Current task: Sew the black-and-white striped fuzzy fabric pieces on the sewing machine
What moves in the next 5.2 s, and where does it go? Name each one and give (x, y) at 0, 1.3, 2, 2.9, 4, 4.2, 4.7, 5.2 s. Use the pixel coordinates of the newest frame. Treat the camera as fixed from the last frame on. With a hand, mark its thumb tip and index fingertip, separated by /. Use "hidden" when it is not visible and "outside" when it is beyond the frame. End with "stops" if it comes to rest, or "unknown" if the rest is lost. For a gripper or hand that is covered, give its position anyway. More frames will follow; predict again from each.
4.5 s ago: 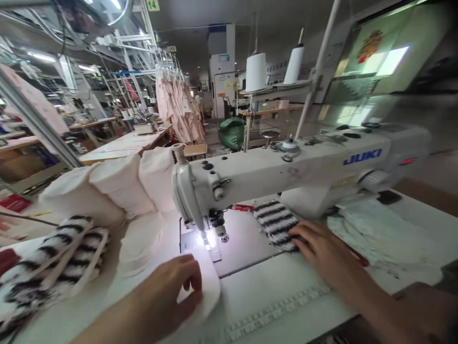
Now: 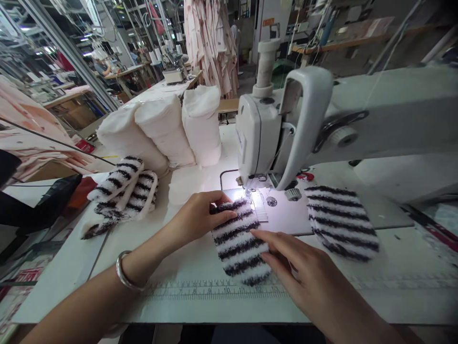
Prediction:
black-and-white striped fuzzy fabric piece: (241, 243) (240, 248) (245, 233) (244, 227) (236, 202) (234, 199) (229, 196) (233, 206)
left hand: (236, 214)/(230, 214) (239, 212)/(235, 210) (235, 219)/(251, 207) (233, 238)/(238, 240) (229, 210)/(248, 213) (231, 208)/(247, 208) (233, 208)/(239, 206) (229, 207)/(238, 210)
right hand: (267, 250)/(251, 234) (264, 261)/(250, 238) (271, 233)/(247, 211) (275, 237)/(254, 232) (261, 236)/(243, 218) (270, 233)/(245, 212) (270, 224)/(250, 210) (272, 233)/(246, 210)

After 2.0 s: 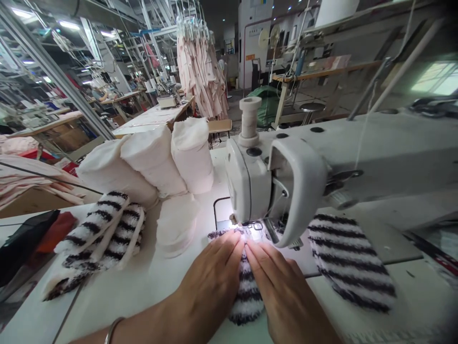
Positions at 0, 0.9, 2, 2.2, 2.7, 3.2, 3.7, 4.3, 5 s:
black-and-white striped fuzzy fabric piece: (245, 282) (243, 275) (233, 242) (230, 237) (225, 232) (229, 245) (226, 261) (248, 262) (240, 246)
left hand: (232, 264)/(250, 246) (232, 291)/(238, 293) (225, 253)/(246, 256) (227, 250)/(245, 248) (230, 247)/(236, 244) (225, 247)/(235, 249) (223, 248)/(242, 248) (238, 255)/(247, 244) (243, 286)/(253, 283)
right hand: (275, 281)/(246, 251) (281, 288)/(255, 283) (264, 288)/(242, 261) (274, 281)/(243, 253) (272, 267)/(249, 249) (276, 281)/(244, 250) (268, 288)/(239, 255) (281, 261)/(254, 246) (313, 318)/(266, 276)

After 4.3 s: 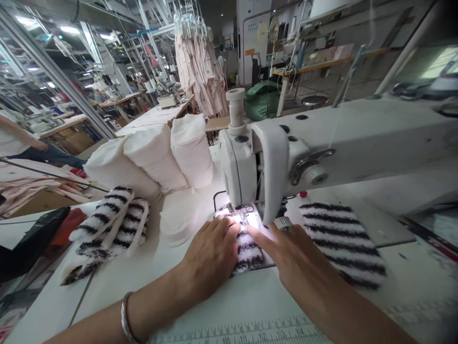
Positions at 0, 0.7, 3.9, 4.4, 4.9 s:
black-and-white striped fuzzy fabric piece: (245, 248) (235, 233) hidden hidden (228, 321)
left hand: (235, 242)/(244, 232) (240, 269)/(249, 266) unknown
right hand: (276, 246)/(251, 234) (304, 295)/(261, 259) unknown

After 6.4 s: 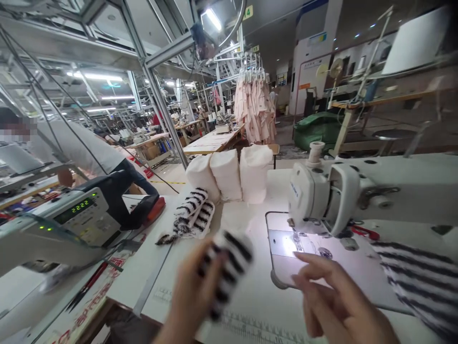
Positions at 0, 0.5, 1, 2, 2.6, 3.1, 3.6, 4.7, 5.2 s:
black-and-white striped fuzzy fabric piece: (228, 268) hidden hidden (238, 221) stops
black-and-white striped fuzzy fabric piece: (422, 279) (422, 279) (422, 279) (395, 324) (288, 280) (290, 293) (288, 292) (289, 289) (289, 279)
white lining fabric piece: (235, 217) (234, 224) (265, 236) (291, 272) hidden hidden hidden hidden hidden
left hand: (221, 247)/(222, 246) (230, 213)/(236, 209) (279, 222)/(274, 226) (414, 315)/(409, 298) (290, 251)/(289, 247) (291, 255)/(288, 255) (293, 247)/(288, 250) (293, 262)/(308, 251) (294, 253)/(304, 245)

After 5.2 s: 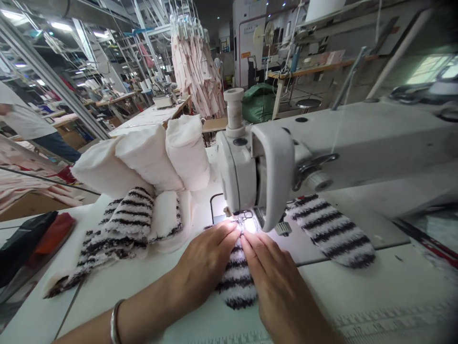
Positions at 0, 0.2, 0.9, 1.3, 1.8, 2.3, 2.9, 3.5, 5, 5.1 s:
black-and-white striped fuzzy fabric piece: (237, 268) (235, 266) (234, 266) (233, 263) (228, 243) (224, 228) (221, 233) (220, 250) (233, 240) (232, 239)
left hand: (235, 248)/(245, 233) (223, 264)/(231, 262) (227, 287)/(230, 287) (237, 296)/(246, 295) (231, 266)/(242, 266) (225, 247)/(240, 241) (229, 239)/(236, 241) (226, 238)/(234, 242) (235, 268)/(239, 273) (237, 272)/(246, 271)
right hand: (267, 269)/(243, 242) (276, 266)/(246, 258) (271, 270)/(248, 270) (271, 341)/(247, 298) (262, 297)/(241, 269) (267, 261)/(241, 245) (255, 275)/(233, 242) (260, 273)/(235, 241) (304, 298)/(261, 261) (291, 301)/(251, 264)

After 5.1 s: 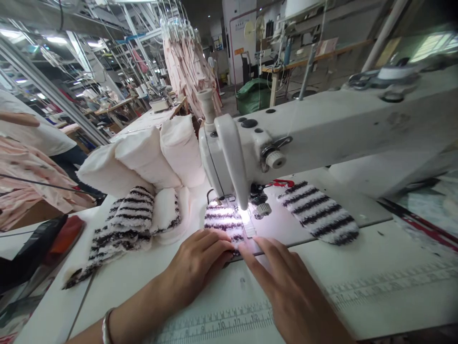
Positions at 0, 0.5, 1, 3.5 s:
black-and-white striped fuzzy fabric piece: (225, 226) (222, 215) (212, 199) outside
left hand: (230, 253)/(237, 252) (231, 243)/(241, 236) (222, 221)/(229, 216) outside/(241, 341)
right hand: (278, 275)/(243, 246) (267, 255)/(242, 234) (270, 246)/(239, 227) (247, 289)/(254, 317)

